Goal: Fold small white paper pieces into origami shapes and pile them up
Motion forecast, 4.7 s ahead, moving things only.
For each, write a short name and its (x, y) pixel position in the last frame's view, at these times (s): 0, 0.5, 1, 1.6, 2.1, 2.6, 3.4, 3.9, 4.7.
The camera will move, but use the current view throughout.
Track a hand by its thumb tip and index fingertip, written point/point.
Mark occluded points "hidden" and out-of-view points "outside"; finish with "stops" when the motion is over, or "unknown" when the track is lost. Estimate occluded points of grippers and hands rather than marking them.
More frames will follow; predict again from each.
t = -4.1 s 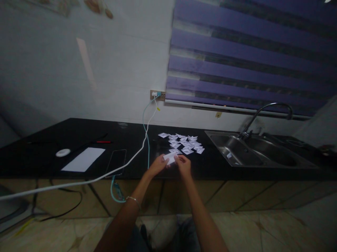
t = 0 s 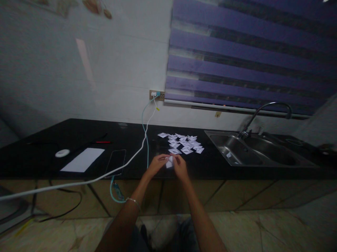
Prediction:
left hand: (169, 160)/(170, 157) (169, 160)/(170, 156) (169, 160)/(171, 159) (168, 159)/(169, 159) (170, 160)/(170, 163) (169, 158)/(169, 163) (167, 157)/(166, 165) (166, 155)/(166, 160) (167, 161)/(165, 156)

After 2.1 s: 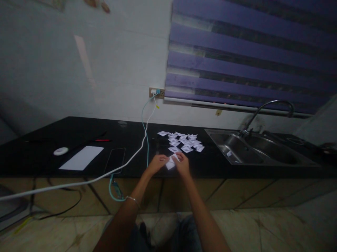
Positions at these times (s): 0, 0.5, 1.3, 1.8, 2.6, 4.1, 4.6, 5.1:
left hand: (171, 159)/(170, 162) (169, 157)/(169, 162) (167, 155)/(166, 163) (166, 154)/(167, 158) (167, 159)/(165, 155) (164, 156)/(167, 157) stops
right hand: (173, 157)/(174, 155) (170, 158)/(172, 155) (171, 159)/(174, 154) (172, 157)/(173, 156) (173, 156)/(173, 150) (169, 163)/(166, 161) (168, 164)/(165, 161) (172, 158)/(171, 152)

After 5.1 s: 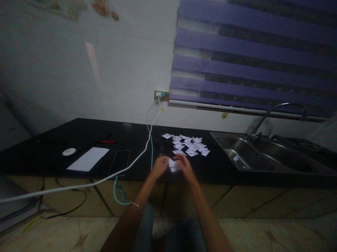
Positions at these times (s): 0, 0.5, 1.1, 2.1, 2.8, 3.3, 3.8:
right hand: (177, 162)/(176, 155) (173, 163)/(172, 165) (173, 164)/(172, 165) (175, 164)/(174, 163) (176, 163)/(174, 162) stops

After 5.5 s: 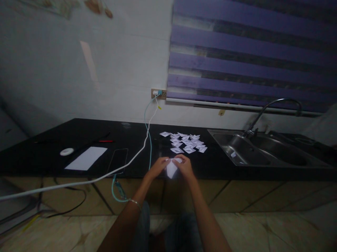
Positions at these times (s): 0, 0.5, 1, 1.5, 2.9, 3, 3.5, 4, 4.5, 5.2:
small white folded paper: (172, 167) (175, 165) (173, 160) (171, 160) (168, 157) (168, 156) (170, 159) stops
right hand: (174, 161)/(175, 159) (176, 158)/(176, 156) (176, 157)/(176, 153) (174, 158)/(174, 152) (172, 161)/(171, 152) (171, 161)/(170, 152) (176, 158)/(174, 158) stops

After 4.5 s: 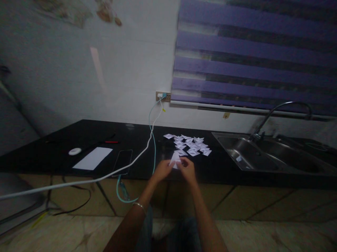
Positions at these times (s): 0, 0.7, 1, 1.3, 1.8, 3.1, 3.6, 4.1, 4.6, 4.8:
left hand: (175, 162)/(175, 168) (175, 164)/(177, 163) (174, 163)/(175, 163) (174, 164)/(176, 162) (175, 164)/(175, 166) (173, 164)/(172, 159) (174, 164)/(173, 158) (174, 165)/(172, 162) stops

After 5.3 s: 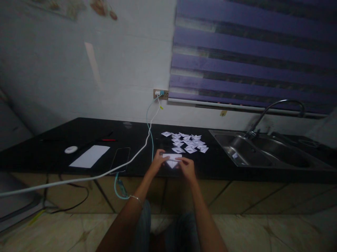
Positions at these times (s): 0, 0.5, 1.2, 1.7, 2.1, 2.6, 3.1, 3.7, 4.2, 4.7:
left hand: (169, 156)/(165, 152) (173, 162)/(172, 162) (171, 160)/(171, 164) (171, 158)/(170, 162) (168, 156)/(170, 157) (169, 155)/(170, 155) (170, 158)/(170, 158) (170, 158)/(171, 156) (171, 157)/(171, 160) (171, 157)/(170, 153)

